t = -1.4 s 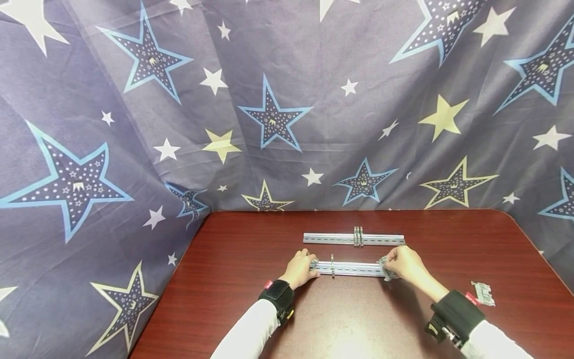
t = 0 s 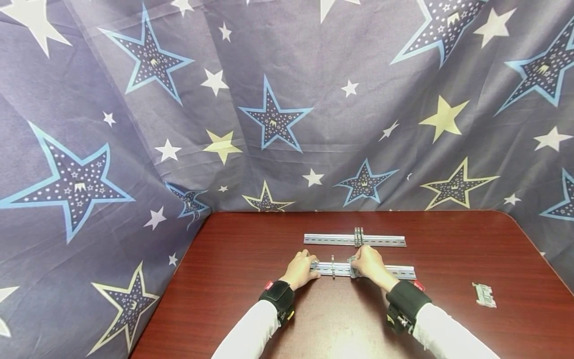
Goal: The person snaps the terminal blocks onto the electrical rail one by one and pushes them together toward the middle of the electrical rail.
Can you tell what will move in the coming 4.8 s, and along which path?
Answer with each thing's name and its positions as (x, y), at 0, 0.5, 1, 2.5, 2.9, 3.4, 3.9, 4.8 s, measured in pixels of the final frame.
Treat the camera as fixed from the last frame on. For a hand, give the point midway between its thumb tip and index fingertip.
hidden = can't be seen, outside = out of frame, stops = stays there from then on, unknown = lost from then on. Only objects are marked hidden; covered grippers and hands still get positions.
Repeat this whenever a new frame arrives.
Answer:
right hand: (346, 262) (340, 264) (337, 264) (334, 256) (333, 257) (332, 259) (348, 255) (402, 259)

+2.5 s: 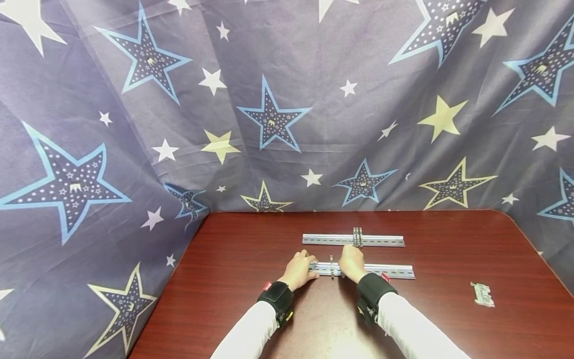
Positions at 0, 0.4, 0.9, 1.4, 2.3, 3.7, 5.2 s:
right hand: (333, 256) (332, 257) (331, 259) (346, 255) (400, 259) (464, 282) (464, 292)

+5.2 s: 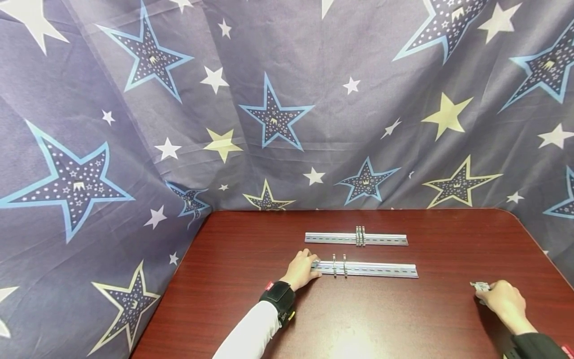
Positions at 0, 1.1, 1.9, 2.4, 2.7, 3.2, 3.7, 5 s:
gray terminal block: (482, 292) (479, 290) (467, 283) (439, 270) (420, 265) (399, 260) (381, 260) (363, 267)
right hand: (468, 291) (470, 287) (456, 277) (431, 266) (412, 261) (389, 257) (372, 257) (353, 264)

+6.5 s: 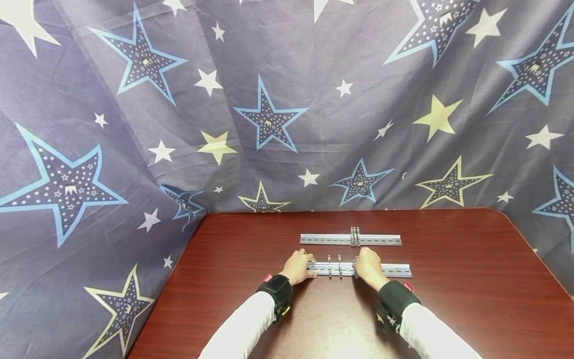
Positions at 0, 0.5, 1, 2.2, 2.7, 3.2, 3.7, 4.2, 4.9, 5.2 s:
left hand: (304, 269) (304, 270) (306, 269) (304, 269) (304, 269) (304, 269) (304, 269) (305, 262) (331, 247) (342, 250)
right hand: (347, 263) (345, 255) (346, 255) (359, 253) (374, 254) (380, 265) (380, 270) stops

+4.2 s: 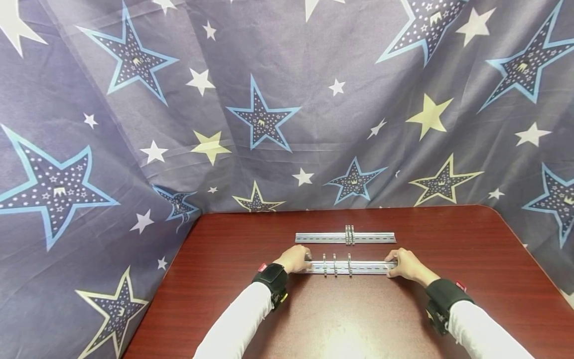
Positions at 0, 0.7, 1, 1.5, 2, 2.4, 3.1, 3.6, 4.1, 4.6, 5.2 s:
gray terminal block: (335, 264) (335, 264) (335, 264) (335, 264) (335, 264) (335, 264) (335, 264) (335, 264) (336, 265) (344, 266) (350, 265)
left hand: (300, 262) (326, 246) (337, 249) (340, 257) (341, 261) (342, 260) (330, 257) (327, 259) (327, 262) (335, 262) (340, 262)

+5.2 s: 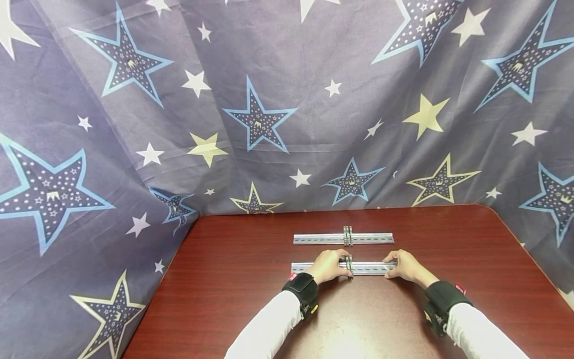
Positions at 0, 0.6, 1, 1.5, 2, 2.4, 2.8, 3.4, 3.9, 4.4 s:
gray terminal block: hidden hidden (323, 267) (323, 267) (324, 266) (328, 266) (335, 266) (343, 266) stops
left hand: (339, 263) (336, 259) (325, 258) (316, 261) (313, 263) (318, 263) (325, 263) (333, 263) stops

